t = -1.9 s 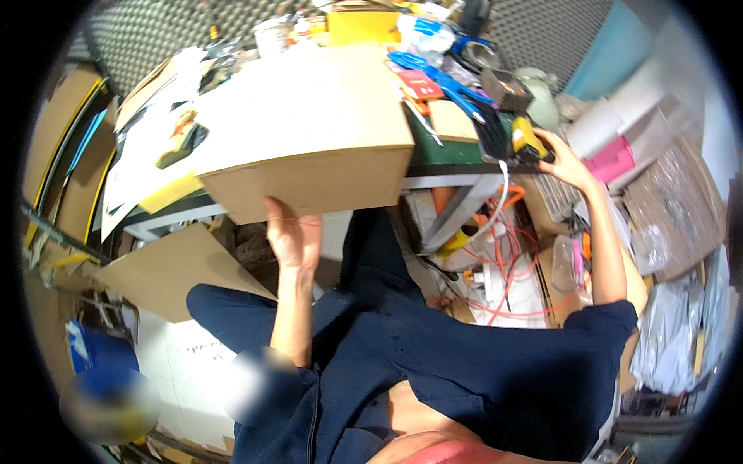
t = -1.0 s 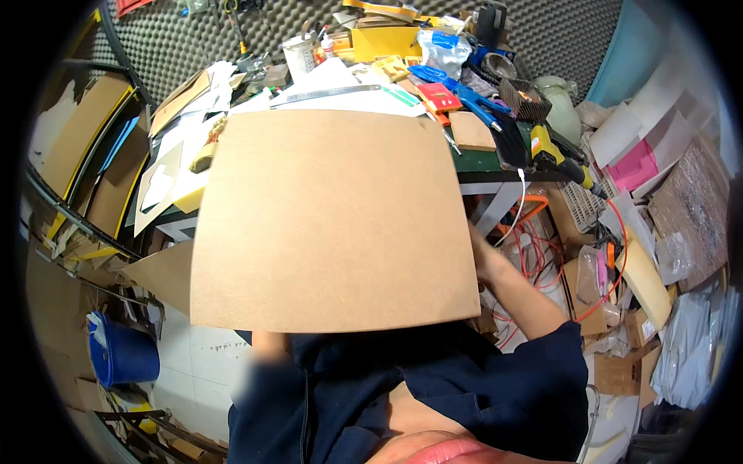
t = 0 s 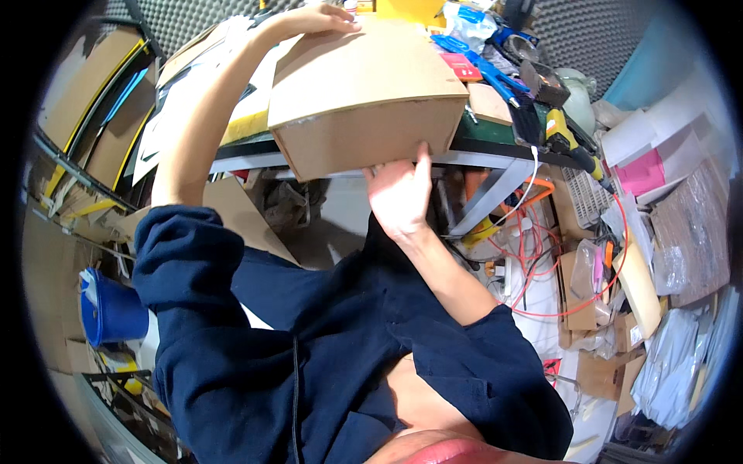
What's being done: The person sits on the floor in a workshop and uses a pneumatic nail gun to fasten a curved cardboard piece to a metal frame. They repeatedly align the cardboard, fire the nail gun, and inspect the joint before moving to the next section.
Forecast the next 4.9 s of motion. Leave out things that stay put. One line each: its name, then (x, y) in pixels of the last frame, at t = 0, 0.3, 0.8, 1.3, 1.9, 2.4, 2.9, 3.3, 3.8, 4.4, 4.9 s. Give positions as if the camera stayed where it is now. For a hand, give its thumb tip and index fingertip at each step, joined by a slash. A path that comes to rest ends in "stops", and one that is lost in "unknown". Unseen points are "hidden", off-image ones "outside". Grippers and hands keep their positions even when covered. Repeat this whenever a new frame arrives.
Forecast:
brown fiberboard box: (366, 99) (356, 95) (346, 97) (341, 91) (350, 99) (330, 103) (324, 104) (324, 105) (318, 109) (312, 111) (311, 113)
yellow and black pneumatic nail gun: (568, 142) (568, 142) (568, 142) (568, 142) (568, 142) (568, 142) (565, 138) (596, 113) (367, 45) (300, 73) (307, 72)
left hand: (347, 28)/(343, 19) (358, 49)/(359, 43) (294, 128)/(280, 90) (440, 103)/(416, 71) (283, 124)/(273, 99) (288, 128)/(272, 97) (264, 122)/(278, 98) (274, 126)/(283, 98) stops
right hand: (424, 147)/(388, 127) (395, 150)/(375, 133) (386, 169)/(371, 167) (456, 71)/(444, 67) (457, 76)/(450, 68) (581, 138)/(580, 120) (579, 157)/(574, 126) (596, 117)/(605, 109) (382, 1)/(422, 5) (284, 53)/(311, 40) (274, 57)/(308, 33)

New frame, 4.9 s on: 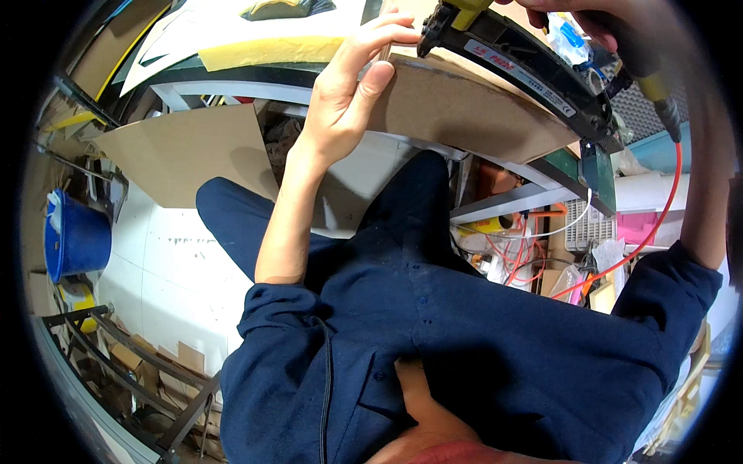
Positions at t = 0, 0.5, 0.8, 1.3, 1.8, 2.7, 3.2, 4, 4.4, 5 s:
brown fiberboard box: (462, 81) (461, 82) (457, 82) (470, 77) (466, 84) (468, 83) (471, 82) (475, 87) (476, 85) (482, 85)
yellow and black pneumatic nail gun: (540, 52) (538, 49) (534, 50) (587, 85) (573, 80) (580, 85) (596, 104) (593, 102) (609, 118) (618, 130)
left hand: (393, 73)/(417, 40) (391, 72)/(415, 34) (385, 71)/(412, 34) (376, 59)/(406, 27) (374, 62)/(399, 28) (363, 60)/(388, 28) (366, 58)/(391, 22) (364, 58)/(389, 20) (362, 60)/(382, 20) (356, 55)/(374, 16)
right hand: outside outside outside/(530, 1) (587, 53)/(588, 46) (568, 42)/(593, 50) (571, 50)/(586, 48) (613, 86)/(603, 64) (608, 87)/(616, 68) (628, 107)/(623, 85) (648, 133)/(635, 102)

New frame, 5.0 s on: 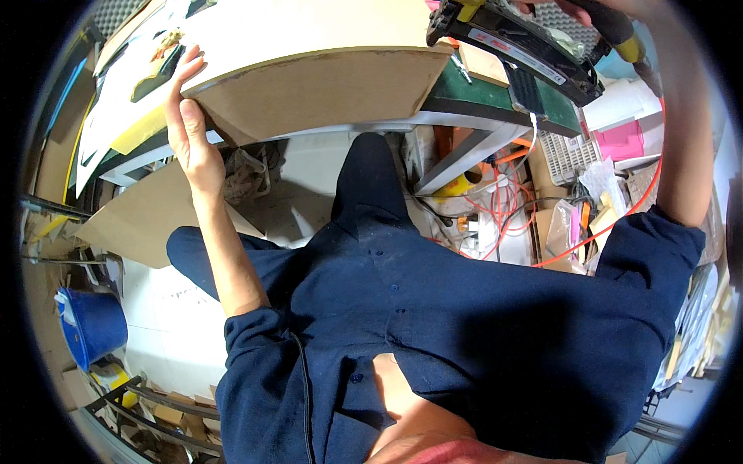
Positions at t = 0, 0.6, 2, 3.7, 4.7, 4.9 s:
brown fiberboard box: (316, 60) (318, 58) outside (323, 43) hidden hidden
yellow and black pneumatic nail gun: (528, 32) (529, 33) (553, 107) (558, 109) hidden hidden
right hand: (530, 4)/outside (521, 5)/outside (567, 127)/(564, 93) (501, 143)/(500, 144) (206, 258)/(220, 254) (174, 311)/(185, 302)

